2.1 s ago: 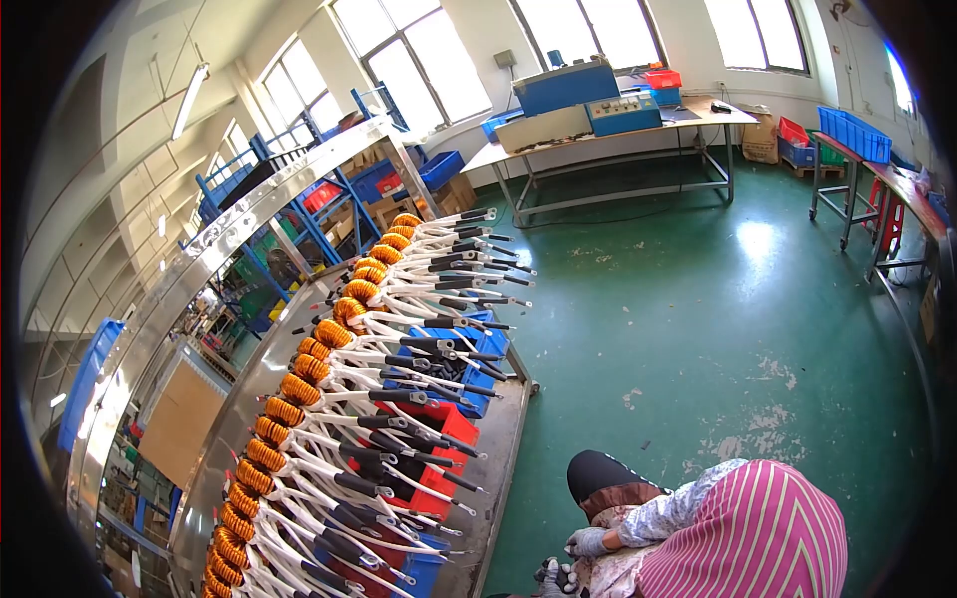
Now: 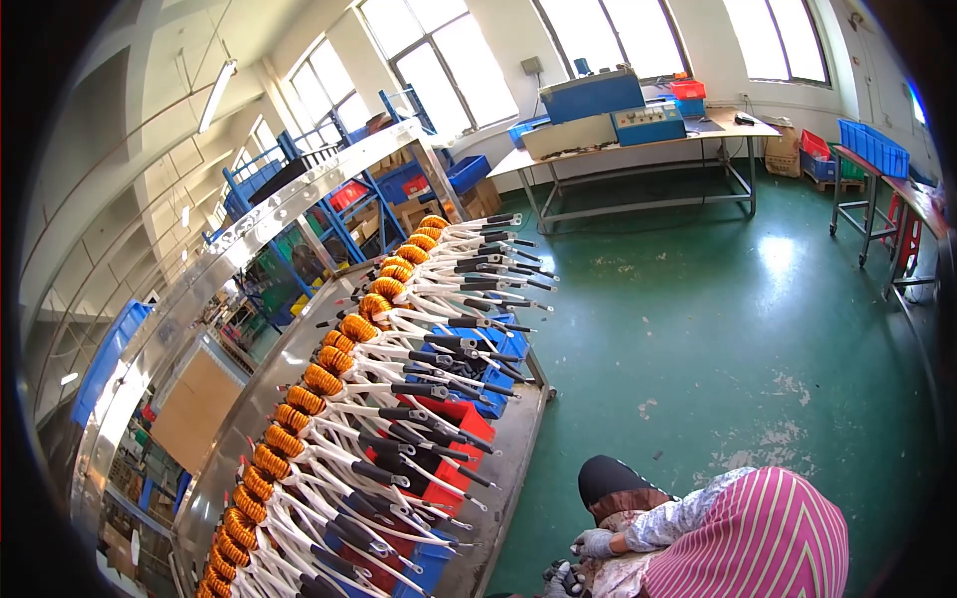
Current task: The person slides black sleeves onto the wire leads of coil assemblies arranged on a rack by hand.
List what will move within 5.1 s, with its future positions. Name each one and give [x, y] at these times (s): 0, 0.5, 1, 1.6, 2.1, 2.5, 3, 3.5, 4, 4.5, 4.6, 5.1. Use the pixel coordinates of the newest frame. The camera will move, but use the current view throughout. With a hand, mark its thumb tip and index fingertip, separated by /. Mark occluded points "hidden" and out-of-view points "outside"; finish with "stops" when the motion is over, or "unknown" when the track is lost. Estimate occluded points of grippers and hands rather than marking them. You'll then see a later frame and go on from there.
bunch of black sleeves: hidden hidden [572, 581] [572, 580] [570, 580] [567, 579] [557, 597] stops
black sleeve: hidden hidden hidden hidden hidden [514, 513] [488, 524] [465, 487] [465, 488] [451, 486] [453, 484] [461, 497]
right hand: [570, 551]/[574, 551] [571, 551]/[575, 550] [570, 553]/[574, 552] [582, 556]/[574, 560] [562, 547]/[564, 554] [514, 507]/[509, 517] [491, 509]/[481, 526] [474, 479]/[461, 496] [472, 480]/[469, 495] [459, 482]/[450, 499] [462, 477]/[452, 498] [480, 488]/[471, 506]

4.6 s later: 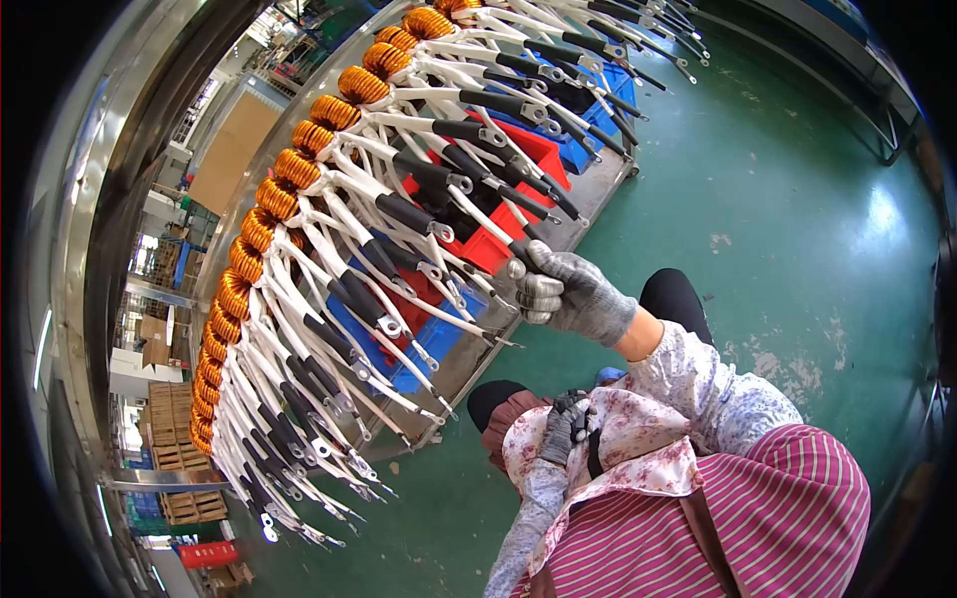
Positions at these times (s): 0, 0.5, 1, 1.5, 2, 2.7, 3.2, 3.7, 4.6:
bunch of black sleeves: [577, 416] [579, 417] [578, 415] [580, 418] [556, 406] [560, 416] stops
black sleeve: hidden hidden hidden hidden hidden [505, 296] [477, 275] [472, 255] [473, 269]
left hand: [569, 422]/[571, 417] [571, 422]/[573, 417] [571, 418]/[573, 413] [581, 405]/[585, 397] [555, 393]/[569, 398] [561, 411]/[564, 405] [558, 419]/[561, 415] [556, 421]/[560, 419] [554, 407]/[560, 408]
right hand: [540, 245]/[518, 275] [554, 266]/[534, 288] [557, 229]/[523, 242] [557, 238]/[528, 249] [565, 314]/[549, 315] [518, 292]/[500, 299] [481, 267]/[469, 278] [474, 256]/[466, 255] [492, 254]/[486, 278]

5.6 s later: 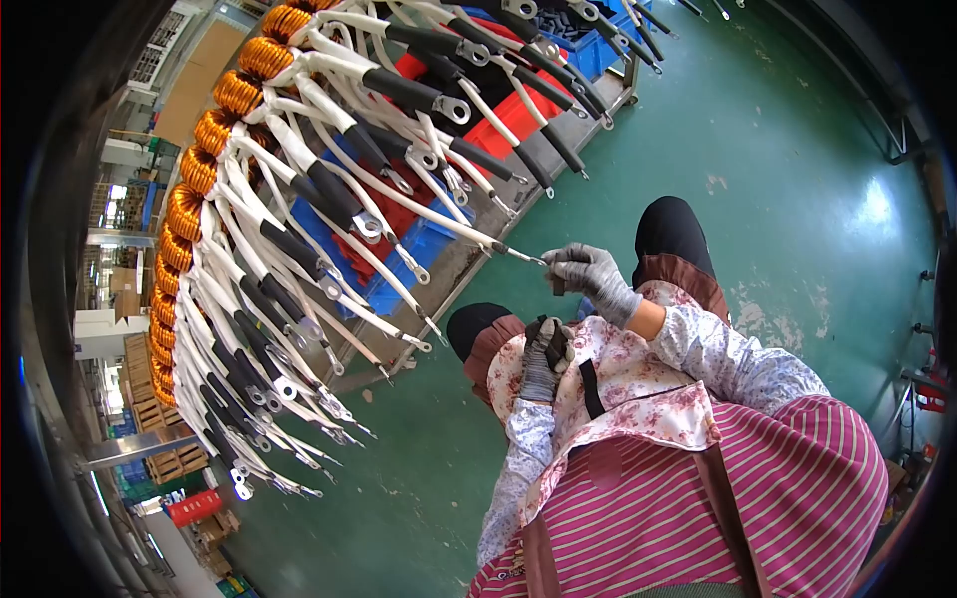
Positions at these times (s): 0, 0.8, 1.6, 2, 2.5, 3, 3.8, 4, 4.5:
black sleeve: hidden [511, 210] [496, 194] [499, 193] [504, 192] [481, 191] [492, 187] stops
black sleeve: hidden hidden hidden hidden hidden hidden [554, 310] [581, 233] [477, 224]
left hand: [549, 323]/[558, 326] [560, 329]/[566, 328] [568, 339]/[570, 321] [564, 341]/[566, 322] [562, 341]/[564, 321] [568, 358]/[562, 329] [562, 329]/[567, 330] [560, 332]/[565, 332] [549, 346]/[555, 346]
right hand: [557, 268]/[550, 263] [523, 199]/[490, 217] [513, 182]/[521, 212] [504, 194]/[503, 212] [517, 182]/[505, 205] [506, 166]/[505, 197] [555, 298]/[550, 295] [587, 216]/[572, 227] [483, 208]/[452, 235]

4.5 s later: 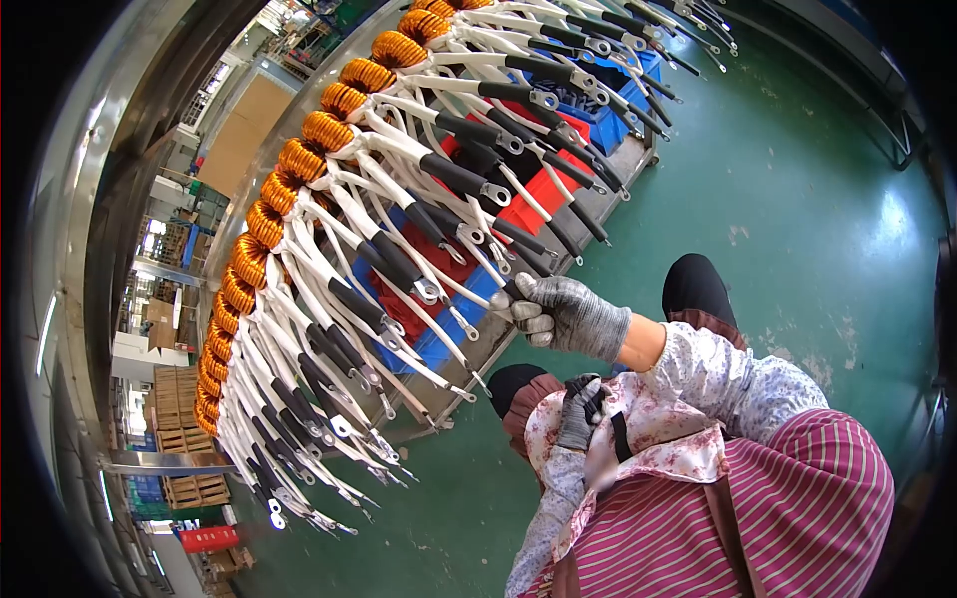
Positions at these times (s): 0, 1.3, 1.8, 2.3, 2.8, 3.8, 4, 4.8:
black sleeve: [516, 290] [556, 232] [557, 217] [547, 200] [524, 196] [511, 226] stops
black sleeve: hidden hidden hidden hidden hidden [592, 372] [600, 367] [534, 292]
left hand: [582, 400]/[587, 400] [592, 401]/[597, 399] [590, 400]/[596, 399] [593, 400]/[598, 398] [591, 395]/[596, 392] [595, 383]/[599, 379] stops
right hand: [523, 275]/[497, 299] [569, 219]/[537, 238] [543, 220]/[536, 220] [555, 184]/[545, 205] [546, 189]/[550, 211] [592, 369]/[584, 355] [592, 363]/[586, 347] [550, 288]/[533, 297]

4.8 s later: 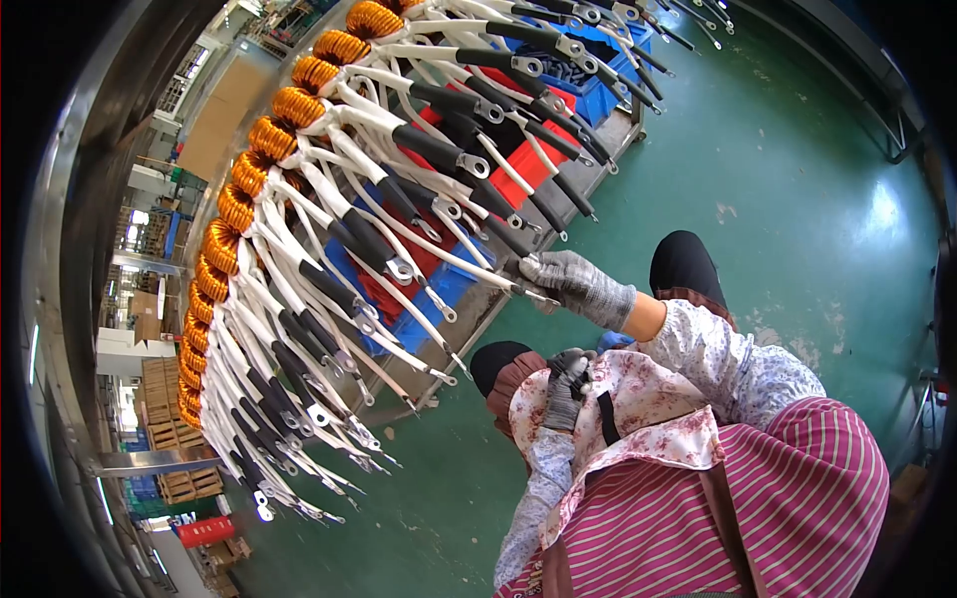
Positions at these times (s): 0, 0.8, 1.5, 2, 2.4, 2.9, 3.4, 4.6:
black sleeve: [516, 269] [506, 241] [475, 232] [456, 226] hidden hidden hidden hidden
right hand: [533, 265]/[515, 274] [512, 242]/[497, 244] [489, 228]/[486, 233] [471, 217]/[461, 228] [460, 202]/[440, 208] [477, 187]/[448, 195] [518, 246]/[498, 264] [525, 306]/[508, 329]

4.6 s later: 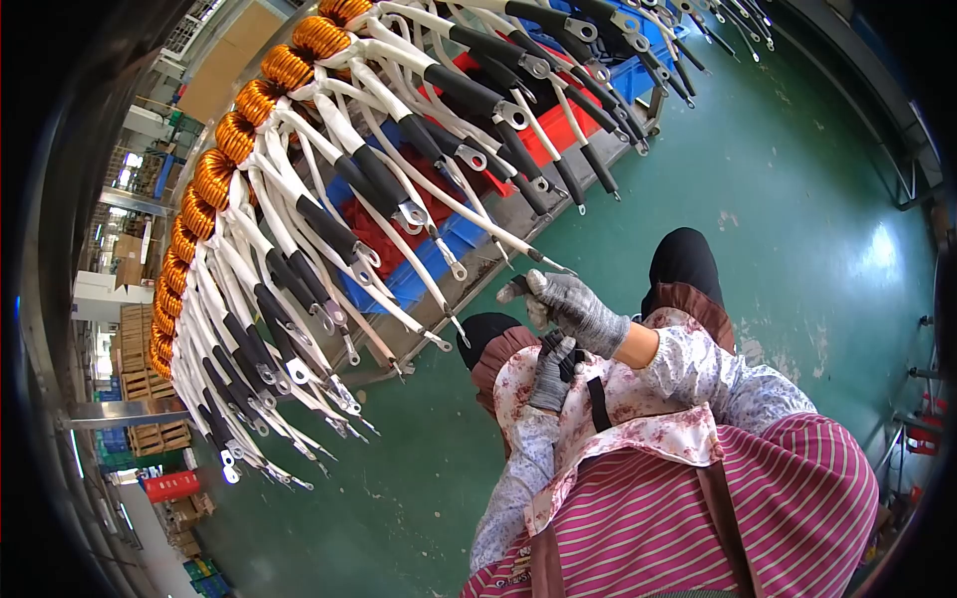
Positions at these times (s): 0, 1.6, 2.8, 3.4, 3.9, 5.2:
black sleeve: [517, 287] [509, 201] [500, 224] stops
black sleeve: hidden hidden [559, 330] [561, 326] [574, 311] [494, 272]
left hand: [569, 338]/[569, 341] [562, 345]/[571, 343] [542, 330]/[559, 325] [552, 333]/[568, 335] [554, 334]/[569, 343] [574, 362]/[559, 340]
right hand: [535, 275]/[512, 298] [533, 191]/[518, 212] [570, 338]/[569, 320] [575, 318]/[569, 298] [570, 308]/[565, 317] [499, 265]/[495, 281]

